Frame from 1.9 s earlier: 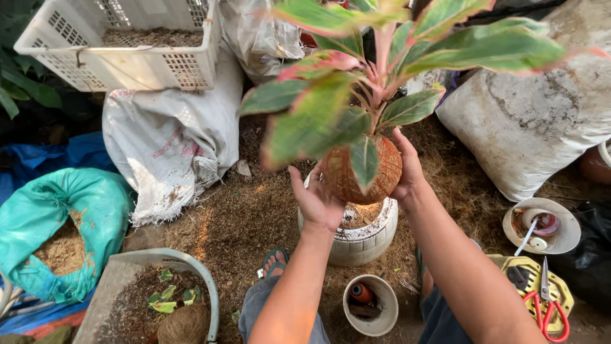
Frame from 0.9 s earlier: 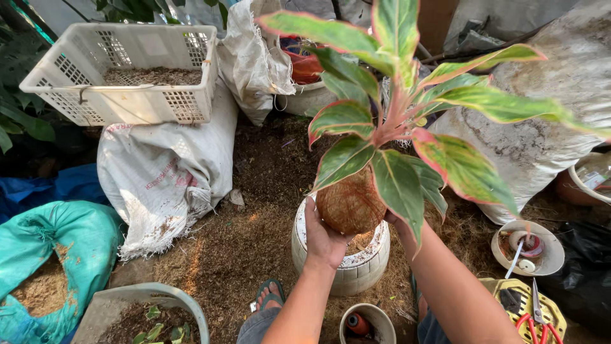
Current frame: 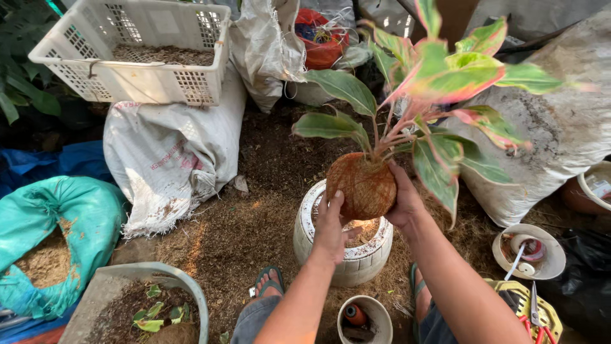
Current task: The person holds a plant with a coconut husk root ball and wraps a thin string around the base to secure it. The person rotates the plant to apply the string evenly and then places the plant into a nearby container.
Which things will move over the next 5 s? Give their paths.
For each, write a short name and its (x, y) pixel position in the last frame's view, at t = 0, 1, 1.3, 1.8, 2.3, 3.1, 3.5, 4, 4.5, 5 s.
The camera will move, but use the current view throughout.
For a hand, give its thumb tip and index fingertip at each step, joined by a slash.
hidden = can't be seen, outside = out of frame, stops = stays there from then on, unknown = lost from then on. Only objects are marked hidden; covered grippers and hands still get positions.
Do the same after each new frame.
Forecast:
pink-green leafy plant with coconut husk root ball: (362, 184) (315, 208) (291, 245) outside (320, 277) (332, 271) (340, 281) (340, 291) (340, 272) (322, 265)
left hand: (340, 195)/(337, 188) (269, 187)/(297, 179) (241, 227)/(272, 213) (288, 302)/(319, 292) (263, 270)/(298, 242) (283, 270)/(305, 237) (303, 281)/(307, 234) (314, 296)/(314, 242) (306, 273)/(299, 229) (276, 266)/(293, 229)
right hand: (395, 162)/(374, 163) (369, 224)/(343, 225) (395, 292)/(382, 294) (455, 208)/(445, 213) (376, 321)/(369, 315) (351, 282)/(348, 287) (403, 247)/(394, 243) (396, 317)/(389, 310) outside outside

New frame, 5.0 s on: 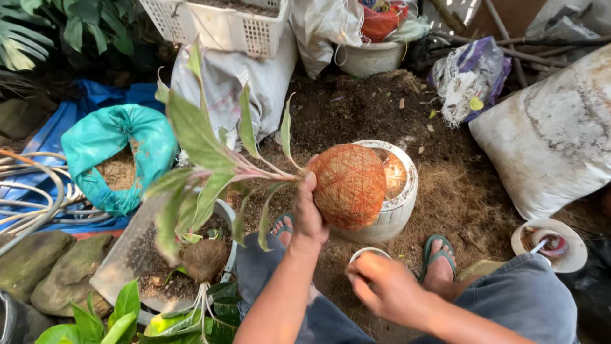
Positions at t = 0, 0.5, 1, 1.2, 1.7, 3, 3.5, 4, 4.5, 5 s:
pink-green leafy plant with coconut husk root ball: (347, 185) (359, 194) (371, 223) (356, 201) (374, 249) (365, 257) (348, 237) (351, 259) (341, 251) (356, 230)
thin orange string: hidden hidden hidden hidden hidden (398, 238) (359, 279) hidden hidden hidden
left hand: (309, 175)/(325, 155) (322, 177)/(343, 167) (330, 194)/(358, 185) (319, 180)/(347, 174) (353, 223)/(366, 201) (345, 241)/(360, 216) (332, 222)/(334, 195) (324, 255)/(331, 218) (322, 240)/(338, 214) (318, 215)/(341, 184)
right hand: (357, 284)/(355, 277) (357, 235)/(352, 235) (391, 177)/(382, 183) (348, 275)/(347, 270) (368, 193)/(361, 194) (383, 204)/(379, 204) (352, 314)/(351, 308) (349, 245)/(338, 227) (374, 300)/(360, 286) (371, 247)/(366, 234)

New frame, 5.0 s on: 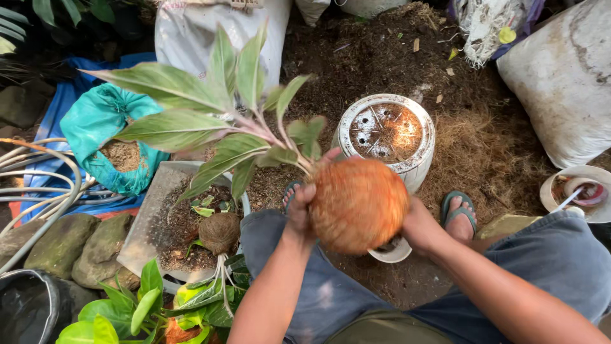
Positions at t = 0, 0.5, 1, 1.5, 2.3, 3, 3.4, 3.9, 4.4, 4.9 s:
pink-green leafy plant with coconut husk root ball: (357, 204) (393, 126) (375, 138) (379, 139) (386, 128) (388, 111) stops
left hand: (313, 192)/(339, 152) (356, 146)/(339, 112) (360, 155)/(356, 135) (344, 164)/(350, 150) (400, 126)/(410, 130) (403, 140)/(414, 132) (392, 146)/(396, 154) (388, 125)/(394, 128) (393, 117)/(398, 121) (386, 114)/(396, 103)
right hand: (380, 215)/(373, 200) (411, 130)/(386, 148) (397, 134)/(391, 143) (393, 138)/(399, 139) (393, 135)/(402, 135) (400, 132)/(400, 135) (404, 113)/(402, 121) (422, 172)/(426, 173) (398, 133)/(395, 126) (405, 136)/(403, 133)

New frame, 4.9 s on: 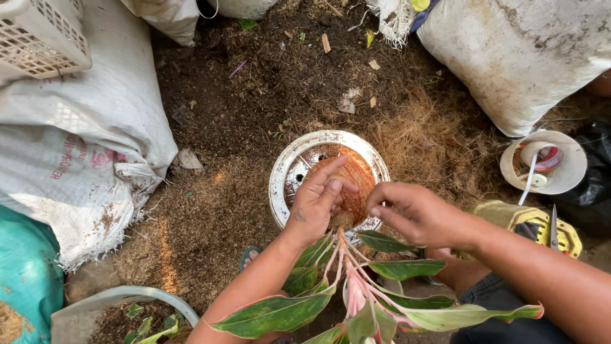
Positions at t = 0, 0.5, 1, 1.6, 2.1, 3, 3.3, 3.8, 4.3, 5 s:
thin orange string: (355, 205) (350, 201) (343, 203) (356, 196) (347, 204) (344, 190) (347, 192) (341, 184) (339, 180) (337, 192)
left hand: (340, 181)/(347, 158) (332, 190)/(332, 148) (342, 193)/(340, 157) (351, 200)/(353, 195) (350, 199)/(355, 194) (338, 192)/(343, 189) (338, 193)/(342, 190) (333, 192)/(333, 191) (328, 189)/(329, 190) (327, 191)/(329, 192)
right hand: (376, 216)/(372, 212) (364, 211)/(361, 210) (347, 221)/(345, 215) (361, 192)/(356, 195) (358, 216)/(353, 210) (349, 210)/(345, 188) (355, 195)/(355, 192) (359, 172)/(354, 173) (357, 167)/(350, 162) (344, 197)/(339, 191)

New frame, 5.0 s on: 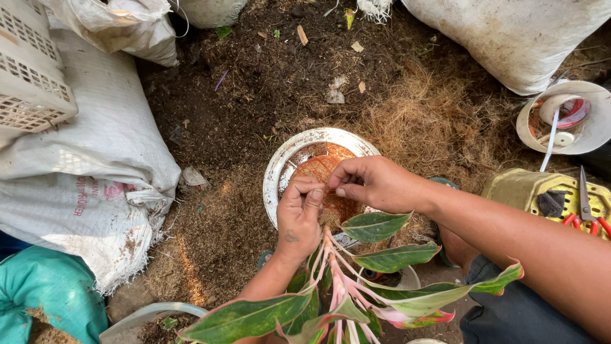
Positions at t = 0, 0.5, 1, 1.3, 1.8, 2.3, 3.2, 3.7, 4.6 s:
thin orange string: (328, 189) (329, 193) (331, 197) (327, 189) (329, 189) (330, 192) (343, 204) (346, 200) (336, 201)
left hand: (319, 191)/(321, 191) (325, 195)/(327, 196) (326, 198)/(329, 195) (314, 193)/(318, 175) (324, 194)/(329, 179) (325, 189)/(324, 191) (315, 198)/(316, 198) (310, 195)/(312, 199) (315, 213)/(323, 207)
right hand: (336, 194)/(331, 188) (333, 192)/(332, 203) (334, 201)/(333, 202) (337, 189)/(337, 184) (337, 189)/(334, 184) (339, 193)/(333, 187) (368, 205)/(360, 202) (375, 204)/(369, 200) (350, 200)/(348, 199)

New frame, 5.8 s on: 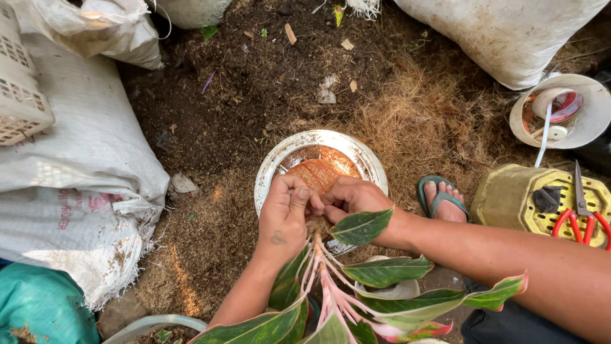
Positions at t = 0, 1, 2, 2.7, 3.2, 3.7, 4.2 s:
left hand: (306, 185)/(309, 191) (318, 207)/(314, 209) (312, 204)/(311, 207) (310, 207)/(307, 204) (304, 209)/(307, 208) (307, 213)/(312, 204) (310, 215)/(315, 209)
right hand: (327, 211)/(329, 206) (322, 213)/(321, 207) (338, 191)/(333, 189) (341, 186)/(338, 187) (341, 188)/(339, 190) (334, 228)/(323, 217) (332, 191)/(328, 178)

